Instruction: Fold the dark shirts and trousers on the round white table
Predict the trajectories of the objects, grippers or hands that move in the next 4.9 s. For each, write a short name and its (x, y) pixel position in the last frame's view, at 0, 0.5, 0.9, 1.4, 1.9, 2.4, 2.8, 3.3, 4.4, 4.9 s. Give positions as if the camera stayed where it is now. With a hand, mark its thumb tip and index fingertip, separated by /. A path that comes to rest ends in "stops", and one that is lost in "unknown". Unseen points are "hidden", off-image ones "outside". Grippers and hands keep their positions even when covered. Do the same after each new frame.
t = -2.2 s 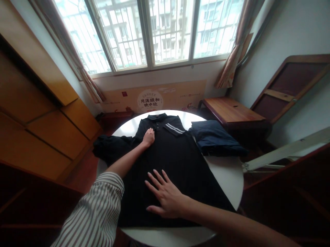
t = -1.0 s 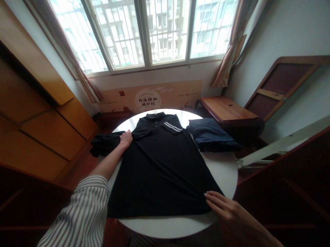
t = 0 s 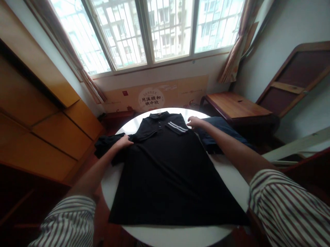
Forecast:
left hand: (133, 143)/(129, 139) (148, 218)/(153, 204) (146, 223)/(152, 217) (148, 220)/(154, 208) (124, 211)/(140, 201) (111, 219)/(121, 218) (111, 222)/(118, 227) (140, 189)/(145, 181) (148, 119)/(146, 118) (144, 116)/(143, 116)
right hand: (182, 128)/(182, 123) (182, 204)/(183, 203) (174, 229)/(173, 217) (173, 211)/(170, 211) (205, 203)/(191, 198) (243, 215)/(220, 201) (251, 222)/(226, 208) (197, 185)/(190, 174) unknown

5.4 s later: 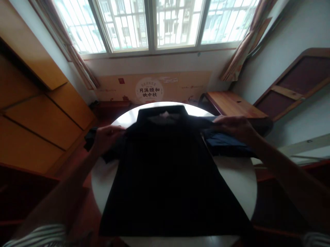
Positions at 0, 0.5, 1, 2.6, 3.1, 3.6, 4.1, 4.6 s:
black polo shirt with white sleeve stripes: (166, 165) (170, 184) (170, 183) (165, 164) (165, 171) (172, 162) stops
left hand: (124, 132)/(124, 129) (122, 194)/(126, 194) (119, 195)/(122, 197) (148, 118)/(146, 115) (125, 164)/(119, 167) (143, 175)/(144, 171) (141, 121)/(136, 122) (140, 123)/(136, 124)
right hand: (212, 127)/(211, 125) (225, 178)/(214, 183) (229, 184)/(218, 188) (160, 117)/(161, 112) (151, 164)/(147, 163) (131, 164)/(134, 152) (132, 195)/(135, 165) (137, 209)/(131, 177)

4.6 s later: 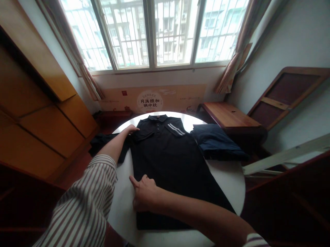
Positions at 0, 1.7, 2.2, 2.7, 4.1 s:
black polo shirt with white sleeve stripes: (170, 169) (183, 170) (183, 171) (182, 168) (158, 171)
left hand: (141, 130)/(137, 131) (184, 124)/(181, 119) (184, 123)/(184, 122) (168, 138)/(164, 138) (156, 121)/(155, 118)
right hand: (136, 208)/(130, 179) (217, 199)/(208, 189) (221, 207)/(212, 199) (218, 202)/(218, 186) (177, 145)/(175, 144)

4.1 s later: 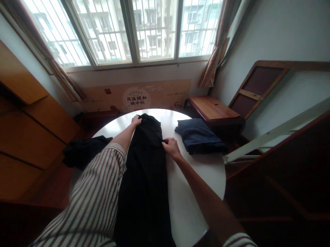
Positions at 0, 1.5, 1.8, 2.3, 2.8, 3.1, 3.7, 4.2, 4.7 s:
black polo shirt with white sleeve stripes: (146, 172) (149, 177) (153, 171) (156, 165) (153, 169) (149, 176) (147, 179) (148, 182) (146, 188)
left hand: (141, 120)/(140, 117) (135, 139)/(134, 141) (135, 140)/(135, 141) (135, 140)/(135, 142) (133, 139)/(133, 141) (134, 140)/(134, 139) (176, 205)/(170, 206) outside outside
right hand: (163, 143)/(161, 142) (150, 121)/(148, 123) (145, 113)/(146, 112) (145, 114)/(147, 114) (148, 117)/(149, 114) (157, 153)/(159, 146) (161, 146)/(162, 142) outside/(166, 223) outside

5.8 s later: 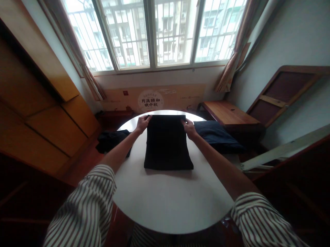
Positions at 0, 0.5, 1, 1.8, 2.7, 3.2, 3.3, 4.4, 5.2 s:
black polo shirt with white sleeve stripes: (167, 143) (167, 147) (166, 146) (167, 148) (167, 148) (168, 148) (168, 148) (167, 147) (167, 115)
left hand: (153, 115)/(152, 120) (158, 121)/(159, 121) (159, 126)/(158, 123) (176, 127)/(178, 125) (176, 123)/(177, 124) (177, 119)/(177, 119) (176, 118)/(176, 118) (162, 125)/(158, 125) (166, 102)/(163, 99)
right hand: (180, 118)/(178, 120) (168, 128)/(171, 121) (174, 148)/(179, 140) (177, 139)/(180, 137) (178, 141)/(183, 144) (180, 142)/(181, 145) (180, 142)/(182, 145) (181, 141)/(185, 137) (192, 129)/(190, 129)

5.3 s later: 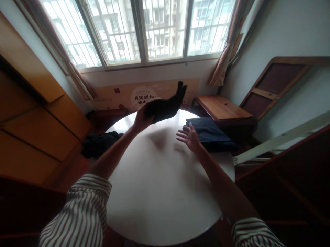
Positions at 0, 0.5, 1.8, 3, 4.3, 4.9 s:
black polo shirt with white sleeve stripes: (164, 108) (165, 156) (166, 159) (165, 154) stops
left hand: (157, 112)/(157, 102) (151, 183)/(163, 171) (168, 143)/(167, 136) (179, 165)/(180, 165) stops
right hand: (190, 125)/(182, 127) (173, 143)/(178, 134) (172, 131)/(173, 131) (166, 126)/(168, 127) (171, 128)/(171, 127) (171, 130)/(171, 133)

